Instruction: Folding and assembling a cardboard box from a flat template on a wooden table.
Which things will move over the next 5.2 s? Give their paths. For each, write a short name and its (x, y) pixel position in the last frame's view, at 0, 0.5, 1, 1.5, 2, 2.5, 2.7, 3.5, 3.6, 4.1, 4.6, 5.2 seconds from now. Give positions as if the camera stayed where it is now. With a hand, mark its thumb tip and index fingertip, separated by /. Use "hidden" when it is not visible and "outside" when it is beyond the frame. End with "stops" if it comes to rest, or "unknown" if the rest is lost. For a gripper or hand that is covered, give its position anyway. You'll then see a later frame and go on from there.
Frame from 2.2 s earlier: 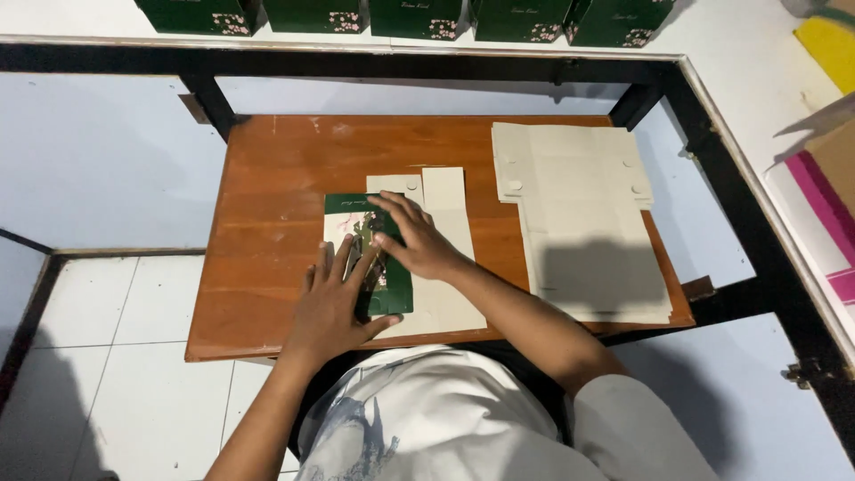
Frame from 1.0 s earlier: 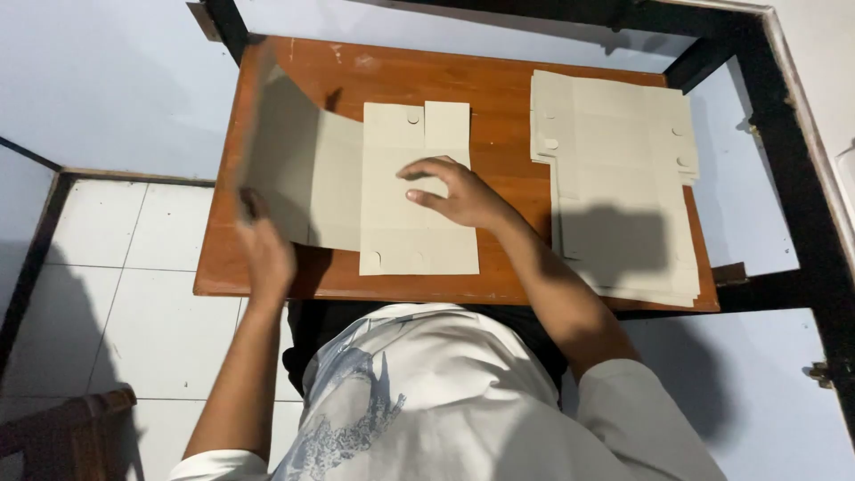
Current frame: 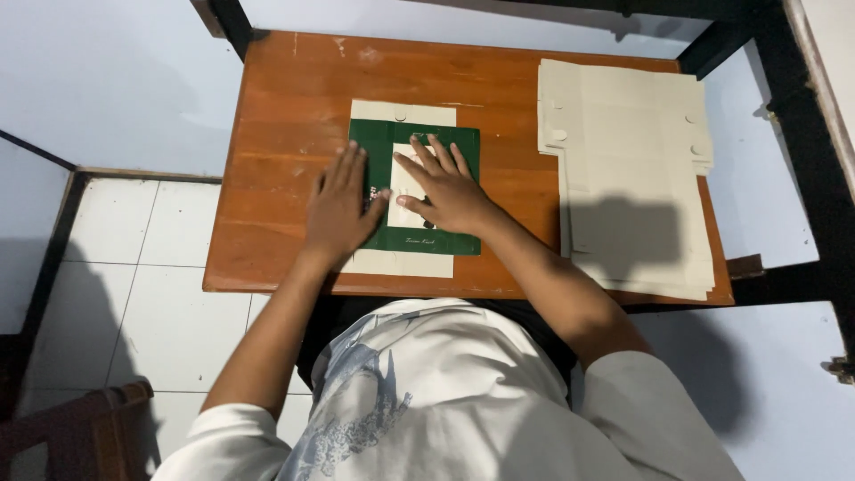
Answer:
green and cream cardboard box template: (409, 188) (409, 188) (409, 191) (411, 190) (423, 188) (374, 182) (347, 174) (438, 188) (446, 208) (464, 203) (455, 201) (456, 203)
left hand: (394, 194)/(365, 156) (355, 187)/(349, 168) (357, 270)/(346, 247) (403, 260)/(384, 205) (420, 262)/(395, 195) (375, 223)/(366, 199) (287, 205)/(287, 191) (431, 260)/(431, 218) (450, 257)/(456, 214) (439, 241)/(420, 191) (395, 185)/(373, 147) (367, 258)/(363, 229)
right hand: (398, 201)/(397, 154) (396, 198)/(396, 158) (396, 194)/(399, 156) (442, 135)/(456, 112) (488, 103)/(472, 94) (452, 173)/(394, 135) (430, 201)/(429, 162) (490, 130)/(474, 103) (524, 98)/(500, 89) (616, 146)/(597, 106) (431, 259)/(425, 213) (429, 257)/(425, 214)

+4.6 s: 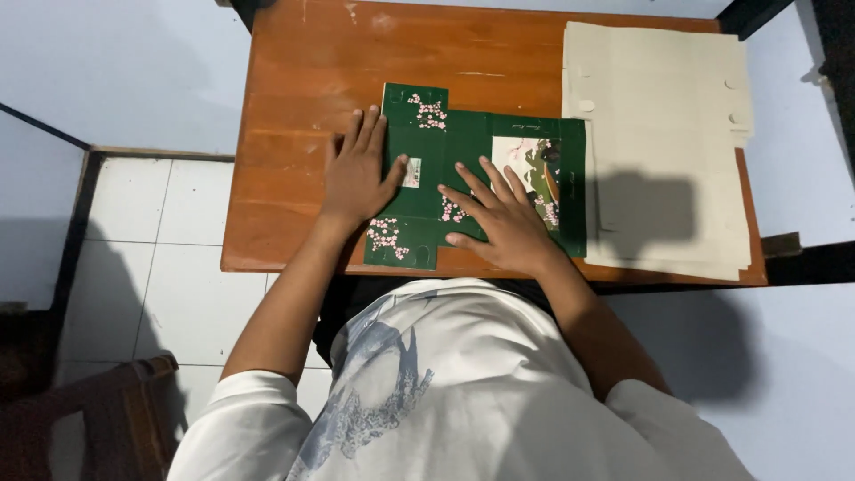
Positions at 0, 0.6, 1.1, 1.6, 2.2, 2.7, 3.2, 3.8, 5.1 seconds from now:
green and cream cardboard box template: (470, 178) (472, 181) (473, 184) (450, 147) (433, 179) (400, 171) (383, 173) (405, 169) (417, 172)
left hand: (408, 162)/(384, 121) (379, 239)/(375, 208) (375, 289)/(359, 294) (350, 231)/(336, 202) (338, 185)/(327, 195) (332, 173)/(319, 127) (392, 250)/(392, 225) (421, 206)/(418, 202) (441, 233)/(449, 217)
right hand: (445, 239)/(439, 191) (443, 237)/(438, 192) (422, 293)/(409, 239) (467, 129)/(474, 130) (527, 178)/(591, 107) (484, 220)/(497, 152) (526, 206)/(513, 177) (453, 239)/(451, 230) (459, 210)/(463, 225)

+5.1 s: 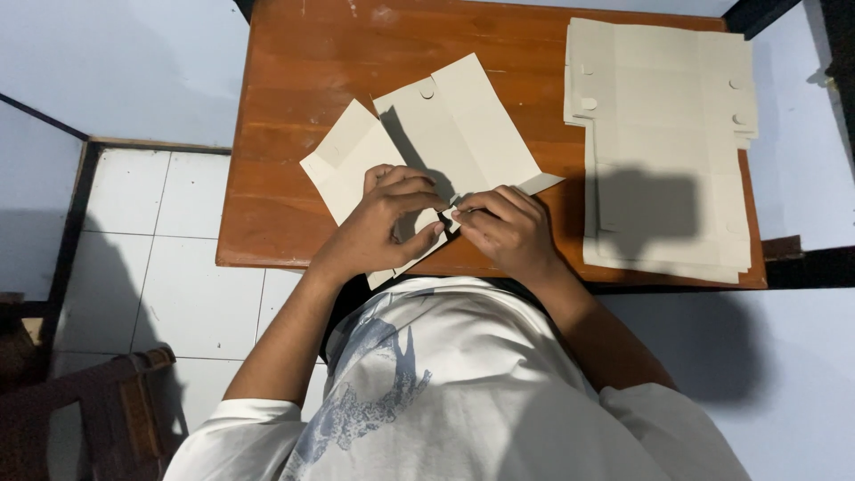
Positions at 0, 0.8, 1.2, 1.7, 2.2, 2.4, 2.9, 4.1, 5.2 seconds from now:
green and cream cardboard box template: (417, 167) (423, 169) (423, 169) (436, 182) (437, 192) (444, 207) (454, 248) (464, 253) (466, 246)
left hand: (440, 229)/(448, 214) (440, 225)/(447, 221) (440, 227)/(448, 223) (452, 247)/(436, 235) (420, 136)/(424, 113) (425, 151)/(419, 152) (440, 195)/(452, 183) (461, 190)/(467, 181) (459, 188)/(467, 168)
right hand: (459, 207)/(463, 222) (457, 211)/(455, 224) (457, 222)/(454, 207) (466, 238)/(461, 231) (454, 161)/(461, 103) (453, 161)/(454, 120) (451, 166)/(449, 152) (466, 178)/(464, 183) (477, 169)/(471, 162)

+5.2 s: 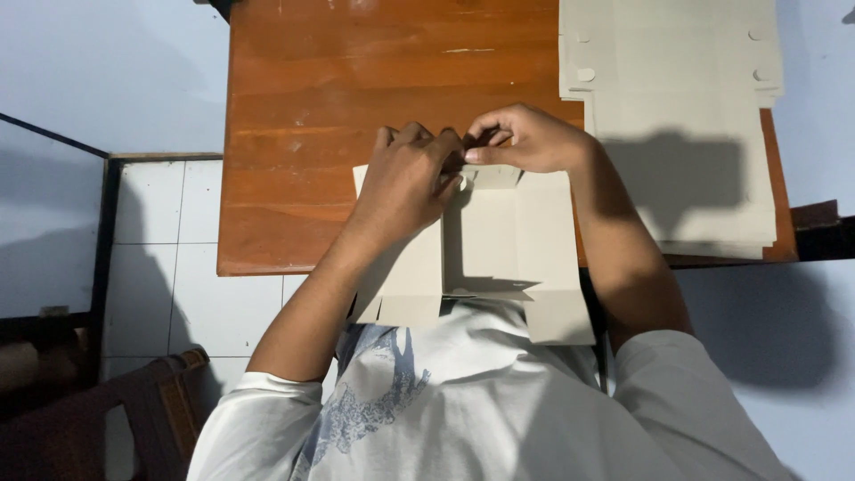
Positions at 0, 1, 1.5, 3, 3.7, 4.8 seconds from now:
green and cream cardboard box template: (465, 240) (450, 230) (437, 246) (433, 247) stops
left hand: (452, 181)/(458, 159) (429, 167)/(429, 171) (434, 157)/(424, 169) (446, 158)/(448, 168) (448, 159)/(452, 167) (448, 179)/(442, 175)
right hand: (471, 158)/(466, 151) (494, 141)/(487, 125) (487, 163)/(476, 150) (464, 166)/(467, 153) (467, 173)/(467, 161) (462, 165)/(464, 153)

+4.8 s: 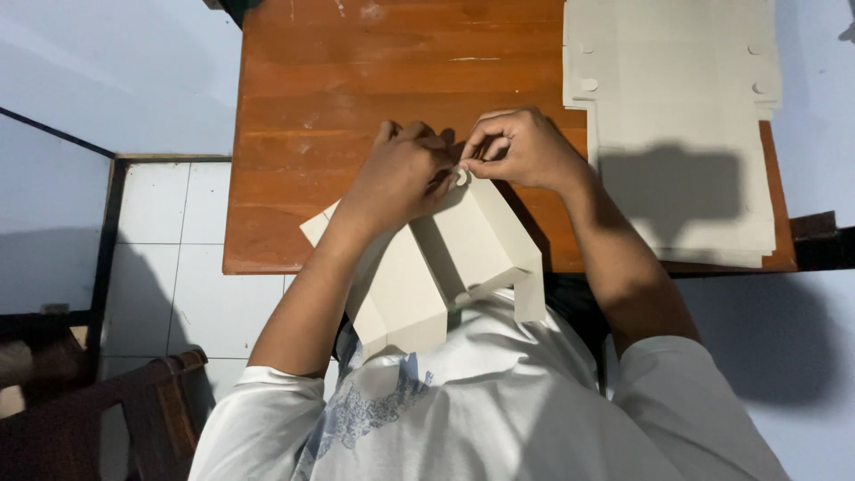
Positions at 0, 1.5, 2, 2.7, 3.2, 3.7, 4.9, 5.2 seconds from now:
green and cream cardboard box template: (434, 254) (436, 260) (440, 257) (433, 233) (428, 229) (426, 236) (425, 223) (419, 230)
left hand: (454, 183)/(449, 179) (411, 200)/(426, 183) (412, 198)/(431, 177) (474, 291)/(480, 278) (489, 294)/(489, 269) (481, 282)/(487, 284) (504, 263)/(523, 254) (509, 274)/(523, 262)
right hand: (469, 169)/(470, 157) (540, 299)/(537, 289) (574, 274)/(556, 284) (543, 274)/(550, 269) (532, 239)/(535, 231) (517, 278)/(517, 276) (520, 261)/(519, 277) (518, 258)/(518, 270)

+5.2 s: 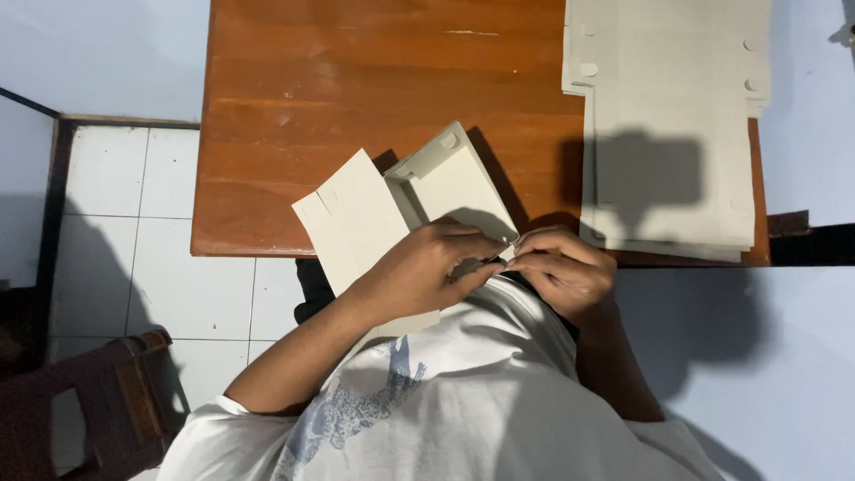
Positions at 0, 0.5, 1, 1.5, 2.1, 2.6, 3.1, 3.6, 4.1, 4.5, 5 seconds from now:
green and cream cardboard box template: (407, 218) (408, 218) (402, 214) (402, 215) (398, 180) (441, 110) (410, 142) (426, 149) (415, 157) (409, 164) (406, 164)
left hand: (501, 267)/(515, 254) (496, 272)/(504, 256) (483, 251)/(497, 245) (494, 270)/(502, 248) (384, 278)/(397, 270) (353, 188)/(366, 173) (438, 188)/(441, 193) (475, 214)/(475, 209) (475, 216)/(478, 216) (482, 226)/(470, 213) (351, 205)/(362, 205)
right hand: (510, 250)/(509, 262) (502, 263)/(511, 264) (504, 245)/(504, 250) (501, 242)/(510, 244) (525, 191)/(500, 175) (516, 138)/(515, 119) (484, 217)/(490, 203) (501, 208)/(510, 203) (485, 215)/(492, 210) (475, 224)/(482, 220) (512, 187)/(537, 134)

